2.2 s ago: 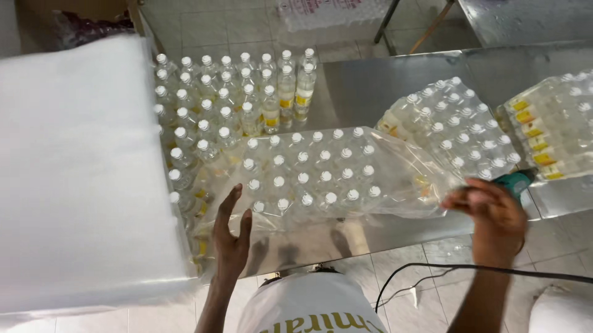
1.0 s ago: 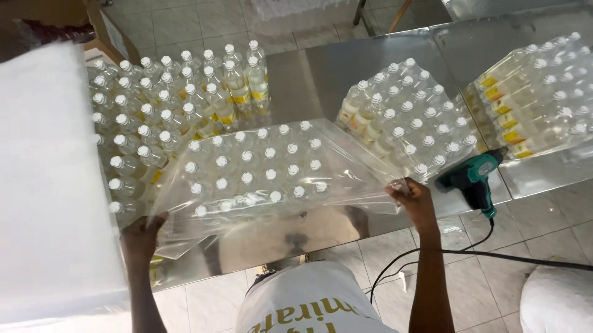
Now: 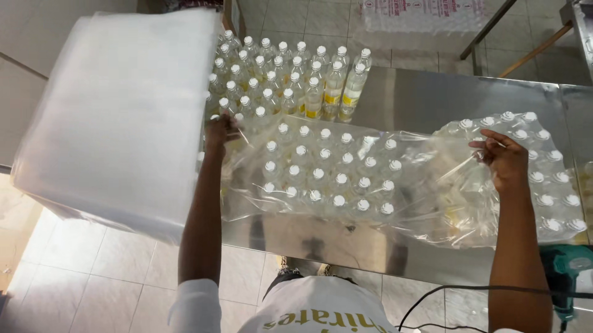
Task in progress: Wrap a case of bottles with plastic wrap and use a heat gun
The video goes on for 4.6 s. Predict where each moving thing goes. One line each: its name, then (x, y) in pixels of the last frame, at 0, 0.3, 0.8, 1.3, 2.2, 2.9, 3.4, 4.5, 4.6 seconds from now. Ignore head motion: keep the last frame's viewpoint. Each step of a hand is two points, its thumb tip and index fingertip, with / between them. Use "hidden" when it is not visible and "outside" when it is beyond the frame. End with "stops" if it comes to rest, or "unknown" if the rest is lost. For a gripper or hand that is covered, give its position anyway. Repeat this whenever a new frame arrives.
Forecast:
clear plastic wrap sleeve: (347, 180) (345, 180) (343, 185) (356, 184) (353, 187) (325, 180) (345, 176) (345, 180) (347, 182)
left hand: (229, 120)/(234, 123) (219, 109)/(225, 117) (233, 145)/(258, 146) (263, 166)/(284, 167) (254, 162)/(251, 167) (256, 215)/(250, 210) (240, 196)/(244, 198) (253, 198)/(256, 197) (250, 196)/(254, 195)
right hand: (486, 139)/(482, 133) (485, 139)/(483, 135) (481, 166)/(498, 152) (495, 167)/(510, 151) (505, 187)/(506, 176) (259, 144)/(263, 139) (260, 186)/(272, 183) (380, 199)/(377, 192) (391, 250)/(386, 244)

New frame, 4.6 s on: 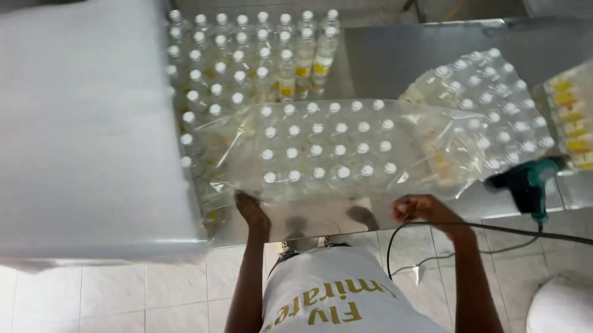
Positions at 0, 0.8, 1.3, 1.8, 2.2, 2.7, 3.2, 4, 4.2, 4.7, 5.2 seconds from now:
clear plastic wrap sleeve: (334, 153) (325, 150) (325, 149) (324, 156) (325, 163) (329, 169) (337, 168) (330, 181) (348, 186) (358, 177) (355, 172)
case of white-capped bottles: (328, 146) (322, 146) (324, 147) (325, 154) (324, 163) (327, 170) (333, 165) (325, 169) stops
left hand: (239, 191)/(243, 189) (236, 176)/(243, 173) (238, 180)/(246, 178) (242, 185)/(249, 186) (240, 199)/(248, 199) (236, 211)/(247, 210) (227, 222)/(237, 215) (273, 248)/(278, 244) (300, 239)/(308, 238) (427, 121)/(425, 114) (412, 120)/(412, 121)
right hand: (399, 206)/(391, 201) (406, 165)/(397, 157) (404, 170)/(395, 162) (406, 177)/(396, 169) (406, 185)/(397, 179) (409, 189)/(406, 199) (428, 200)/(426, 195) (485, 226)/(482, 210) (457, 221)/(465, 210) (478, 233)/(469, 225) (520, 215)/(472, 197)

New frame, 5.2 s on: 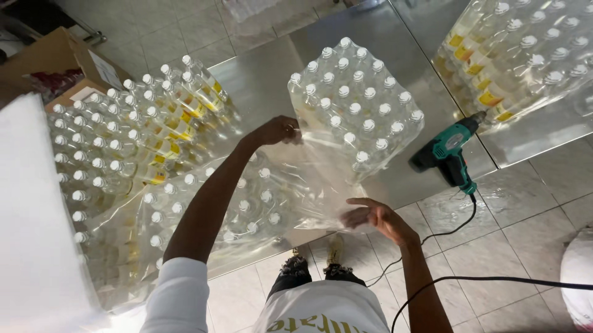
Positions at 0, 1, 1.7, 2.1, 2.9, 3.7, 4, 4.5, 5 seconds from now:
clear plastic wrap sleeve: (227, 208) (243, 203) (226, 209) (227, 207) (224, 213) (214, 213) (221, 215) (231, 212) (228, 218)
left hand: (295, 134)/(299, 134) (299, 132)/(298, 147) (288, 144)/(294, 144) (286, 126)/(283, 127) (311, 172)/(300, 159) (344, 216)/(339, 190) (353, 209)/(347, 191) (320, 222)/(311, 222) (328, 227)/(329, 229)
right hand: (377, 213)/(345, 202) (334, 213)/(340, 207) (340, 184)/(326, 176) (306, 171)/(305, 167) (299, 112)/(297, 113) (293, 159)/(286, 142) (301, 134)/(292, 128) (296, 146)/(281, 137) (301, 135)/(296, 135)

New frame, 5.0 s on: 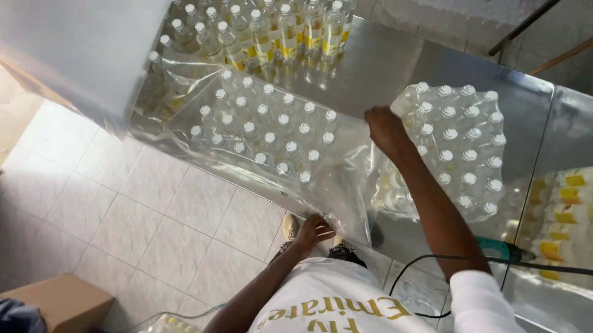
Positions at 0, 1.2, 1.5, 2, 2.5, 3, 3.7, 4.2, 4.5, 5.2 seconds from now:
clear plastic wrap sleeve: (261, 139) (263, 135) (268, 132) stops
left hand: (323, 215)/(322, 217) (345, 193)/(340, 196) (344, 184)/(333, 173) (331, 187)/(334, 164) (354, 197)/(341, 166) (330, 202)/(337, 187) (375, 163)/(367, 141) (361, 144)/(346, 122) (360, 139)/(352, 130) (384, 148)/(379, 150)
right hand: (375, 129)/(370, 126) (349, 198)/(336, 194) (367, 182)/(357, 194) (358, 191)/(362, 194) (358, 191)/(365, 193) (376, 192)/(366, 194) (400, 140)/(386, 111) (392, 135)/(396, 140) (395, 135)/(395, 138) (415, 146)/(411, 147)

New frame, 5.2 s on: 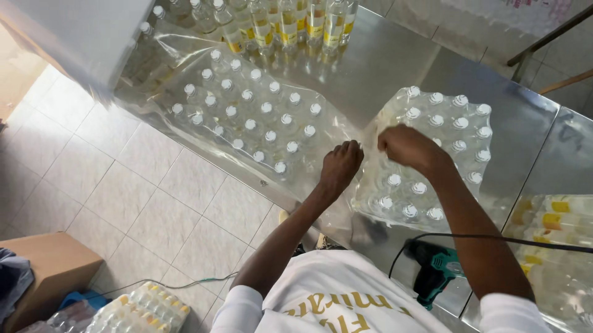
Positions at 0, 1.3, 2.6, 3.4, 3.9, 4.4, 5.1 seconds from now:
left hand: (360, 152)/(355, 153) (359, 142)/(348, 119) (340, 154)/(339, 127) (348, 156)/(343, 120) (343, 133)/(339, 138) (346, 159)/(342, 157) (306, 188)/(293, 186)
right hand: (391, 154)/(388, 155) (390, 130)/(404, 118) (368, 140)/(371, 136) (358, 163)/(359, 164) (342, 188)/(347, 179) (327, 141)/(329, 134) (319, 165)/(320, 169)

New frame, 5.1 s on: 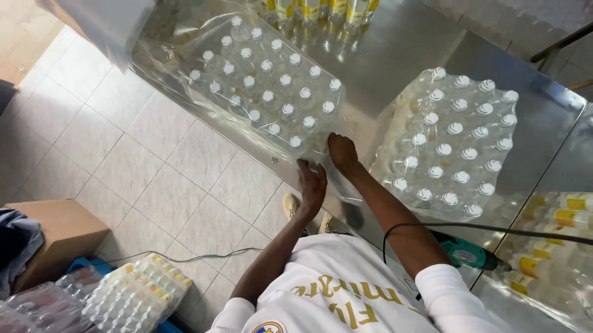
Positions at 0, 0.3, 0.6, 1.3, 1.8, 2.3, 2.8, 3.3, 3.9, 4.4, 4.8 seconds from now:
left hand: (319, 165)/(306, 162) (331, 166)/(323, 162) (323, 164)/(324, 147) (322, 160)/(332, 133) (322, 162)/(339, 144) (328, 155)/(337, 137) (332, 137)/(336, 124) (330, 135)/(327, 134) (322, 148)/(331, 138) (319, 142)/(326, 134) (317, 142)/(324, 133)
right hand: (333, 143)/(333, 148) (327, 145)/(326, 150) (331, 141)/(329, 147) (323, 155)/(323, 141) (334, 150)/(326, 142) (340, 162)/(341, 139) (334, 147)/(339, 143) (335, 140)/(335, 138) (335, 134)/(335, 130) (342, 153)/(367, 148) (343, 156)/(345, 160)

